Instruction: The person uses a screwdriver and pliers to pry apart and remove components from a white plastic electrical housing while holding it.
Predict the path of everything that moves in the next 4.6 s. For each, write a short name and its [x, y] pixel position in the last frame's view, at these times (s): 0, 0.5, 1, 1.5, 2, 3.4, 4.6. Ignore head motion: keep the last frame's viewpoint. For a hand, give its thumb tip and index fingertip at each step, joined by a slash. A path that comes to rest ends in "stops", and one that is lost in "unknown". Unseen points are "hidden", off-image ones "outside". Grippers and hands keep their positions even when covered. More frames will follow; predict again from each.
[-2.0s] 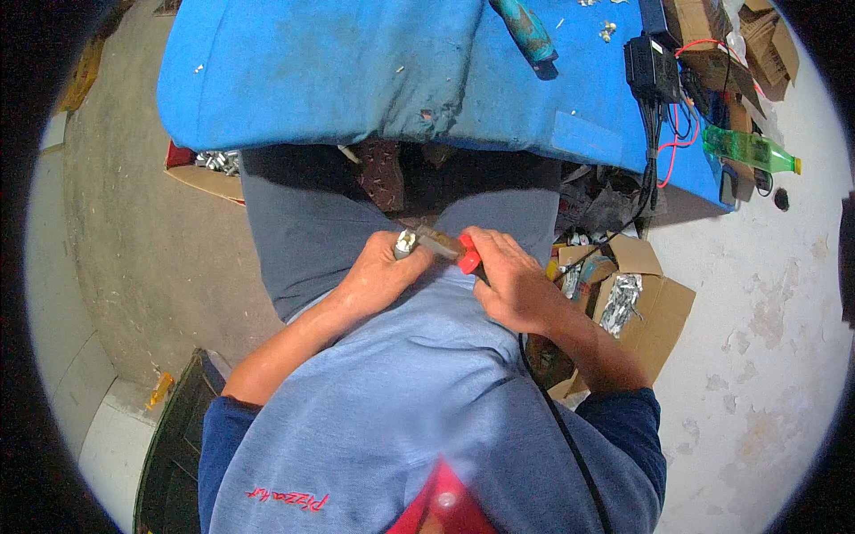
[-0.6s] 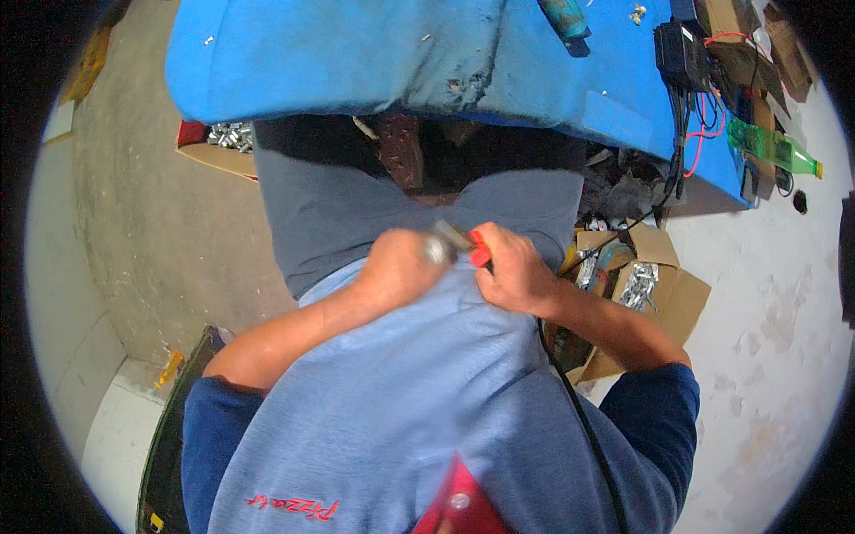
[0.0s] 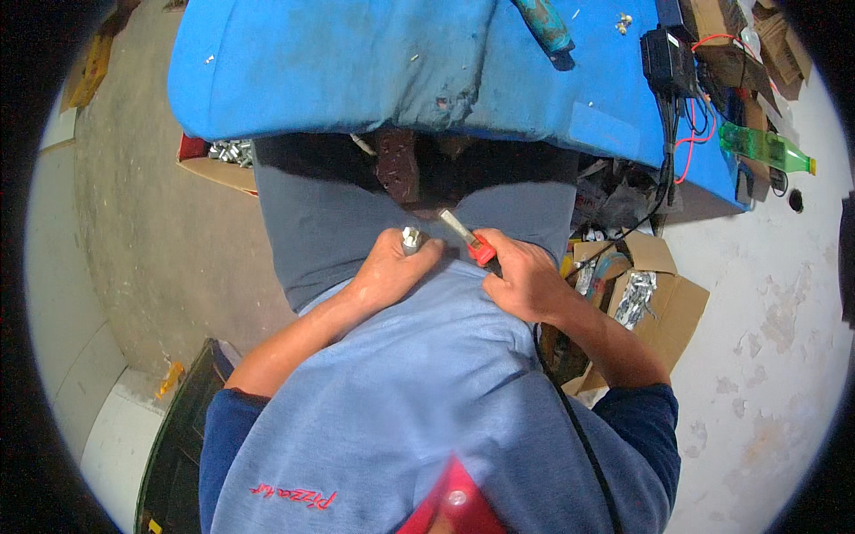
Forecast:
red and black pliers: [477, 247] [471, 244] [463, 248] [465, 245] [468, 245] [468, 62] [468, 62]
small silver motor with white end: [412, 240] [413, 241] [415, 246] [416, 248] [418, 242] [436, 247] [439, 244]
left hand: [443, 243]/[424, 269] [439, 248]/[433, 264] [443, 257]/[450, 259] [448, 261]/[452, 264] [448, 257]/[450, 261] [457, 255]/[445, 259] [455, 263]/[436, 274]
right hand: [493, 276]/[479, 236] [495, 269]/[480, 223] [489, 270]/[473, 232] [490, 263]/[473, 223] [494, 262]/[483, 237] [434, 231]/[438, 234] [455, 225]/[444, 221]

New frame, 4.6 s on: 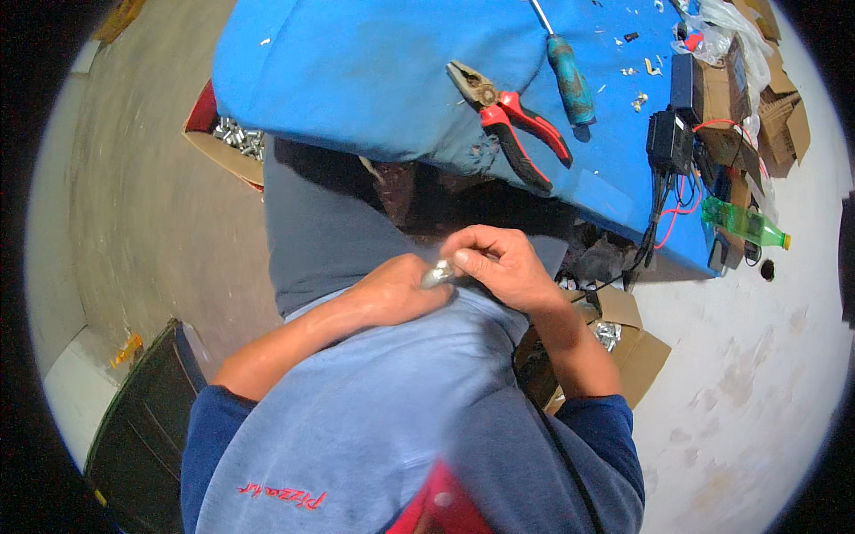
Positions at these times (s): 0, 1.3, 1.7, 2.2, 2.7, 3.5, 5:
teal-handled screwdriver: [562, 60] [572, 59] [574, 248] [569, 237] [571, 240] [589, 197] [577, 159]
small silver motor with white end: [438, 274] [418, 218] [405, 184] [404, 170] [406, 171] [429, 185] hidden
left hand: [449, 293]/[428, 300] [442, 225]/[420, 246] [432, 190]/[417, 216] [427, 179]/[424, 200] [426, 182]/[416, 201] [445, 186]/[419, 207] [179, 108]/[200, 125]
right hand: [458, 259]/[448, 253] [578, 86]/[594, 70] [602, 282]/[604, 247] [593, 271]/[599, 244] [592, 277]/[600, 249] [607, 240]/[618, 208] [596, 192]/[602, 172]

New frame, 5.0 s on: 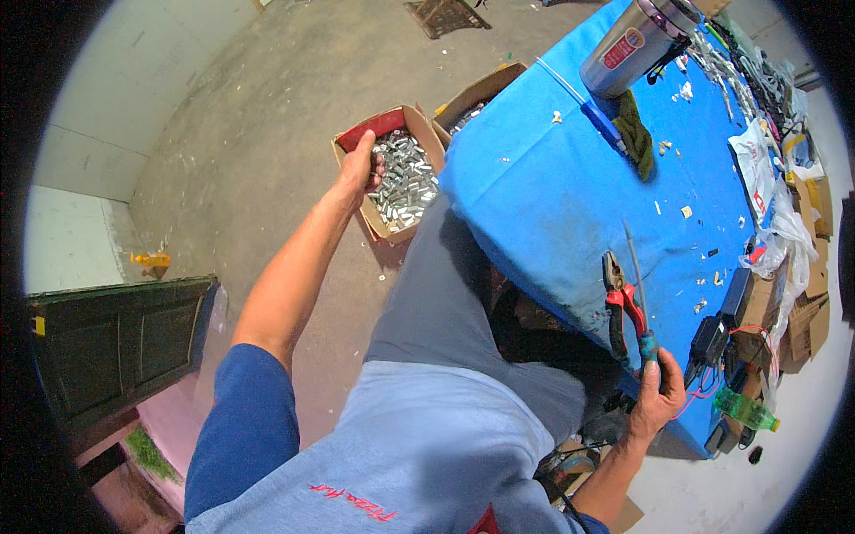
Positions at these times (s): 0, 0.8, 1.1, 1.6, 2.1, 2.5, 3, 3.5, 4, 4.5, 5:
teal-handled screwdriver: [647, 339] [678, 266] stops
left hand: [371, 131]/[378, 158] [443, 230]/[437, 227] [448, 226]/[445, 220] [427, 205]/[422, 198] [423, 212]/[417, 196] [414, 216]/[406, 200] [415, 208]/[410, 196] [410, 199]/[400, 189] [425, 214]/[417, 201] [432, 219]/[423, 218] [491, 283]/[469, 295]
right hand: [650, 365]/[658, 353] [665, 292]/[680, 277] [665, 292]/[681, 281] [693, 402]/[696, 402] [713, 425]/[703, 443] [715, 419]/[698, 445] [716, 423]/[701, 451] [604, 443]/[598, 443] [571, 415]/[571, 417] [577, 390]/[601, 396] [601, 413]/[622, 402]

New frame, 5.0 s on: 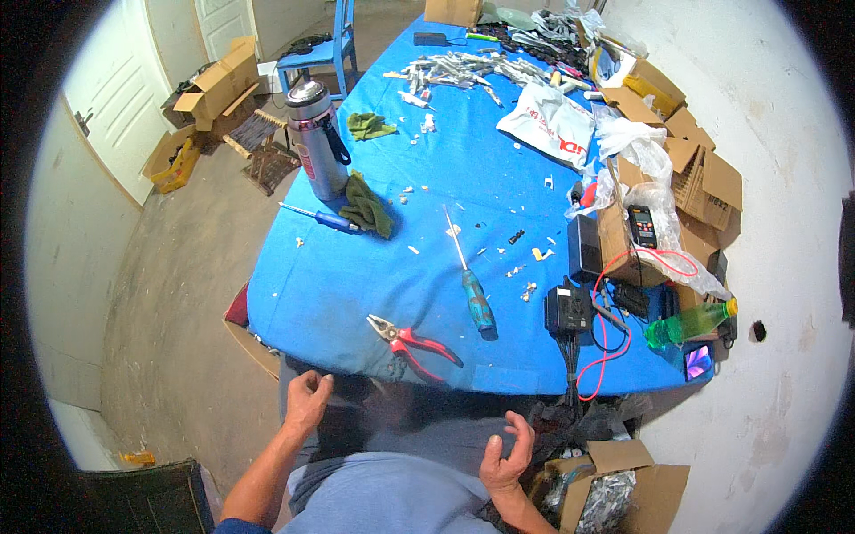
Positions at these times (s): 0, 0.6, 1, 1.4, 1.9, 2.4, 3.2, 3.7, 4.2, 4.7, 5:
white plastic electrical housing: [414, 99] [414, 99] [414, 99] [414, 99] [439, 116] [433, 188] [379, 335] [382, 357] stops
left hand: [329, 378]/[322, 393] [325, 277]/[315, 286] [323, 295]/[319, 295] [320, 310]/[317, 310] [323, 297]/[323, 299] [320, 276]/[316, 283] [412, 341]/[417, 360] [403, 375]/[404, 389] [399, 380]/[403, 394] [394, 380]/[397, 394] [394, 382]/[395, 395]
right hand: [494, 436]/[511, 416] [466, 197]/[470, 194] [455, 135]/[455, 131] [434, 115]/[440, 109] [465, 116]/[462, 121] [487, 178]/[479, 184] [434, 369]/[425, 375] [399, 410]/[406, 407] [393, 413]/[394, 407] [423, 389]/[426, 381] [430, 365]/[441, 346]

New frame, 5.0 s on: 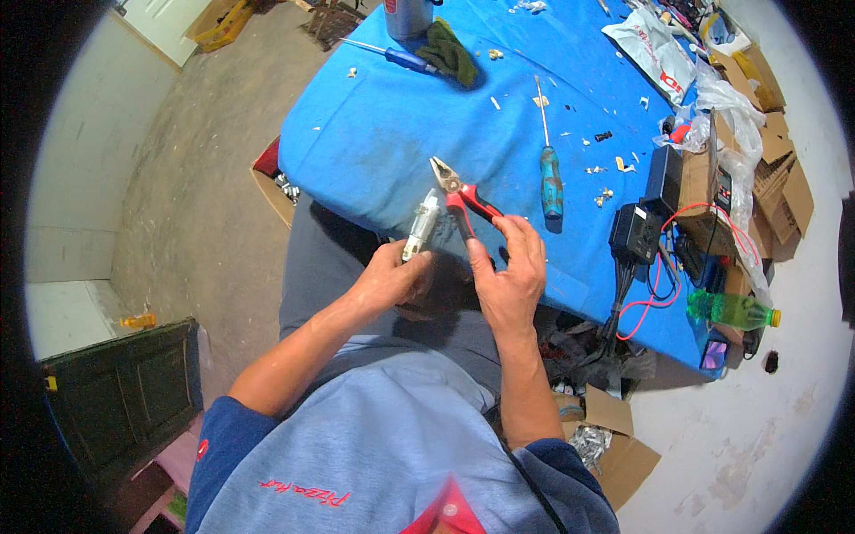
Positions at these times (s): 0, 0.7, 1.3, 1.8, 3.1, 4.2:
teal-handled screwdriver: [550, 160] [550, 160] [570, 204] [536, 287] [517, 292] [465, 258]
right hand: [480, 242]/[500, 223] [509, 206]/[544, 183] [583, 236]/[578, 217] [558, 321]/[559, 288] [555, 344]/[535, 306] [513, 319]/[502, 278]

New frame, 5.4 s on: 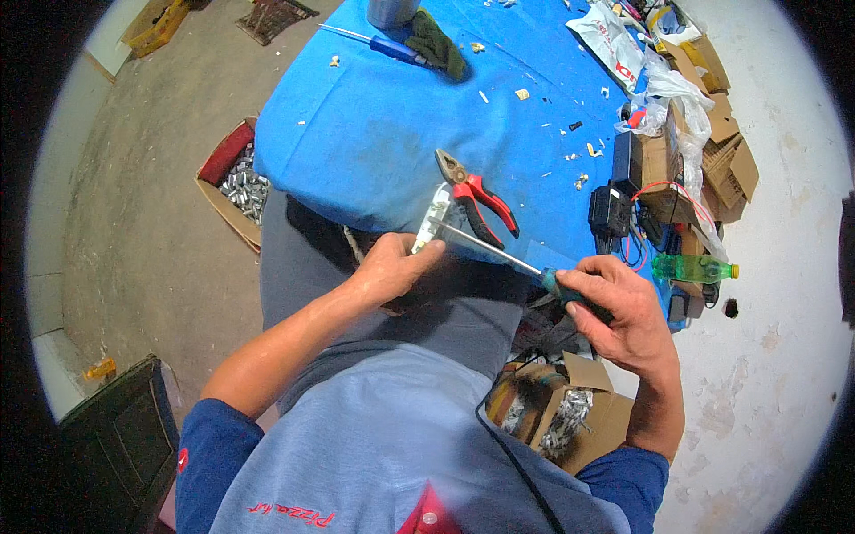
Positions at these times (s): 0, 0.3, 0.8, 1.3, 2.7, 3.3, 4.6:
teal-handled screwdriver: [550, 279] [548, 280] [551, 273] [533, 259] [499, 309] [510, 280] [525, 265]
white plastic electrical housing: [433, 219] [435, 218] [440, 223] [447, 222] [427, 202] [433, 242] [409, 248]
left hand: [441, 243]/[423, 270] [442, 238]/[427, 268] [443, 246]/[422, 263] [445, 244]/[423, 255] [429, 235]/[416, 258] [442, 255]/[430, 273] [427, 273]/[420, 268]
right hand: [579, 311]/[567, 276] [576, 316]/[561, 286] [587, 318]/[567, 285] [580, 292]/[554, 270] [508, 343]/[508, 315] [525, 292]/[514, 273] [539, 281]/[532, 253]

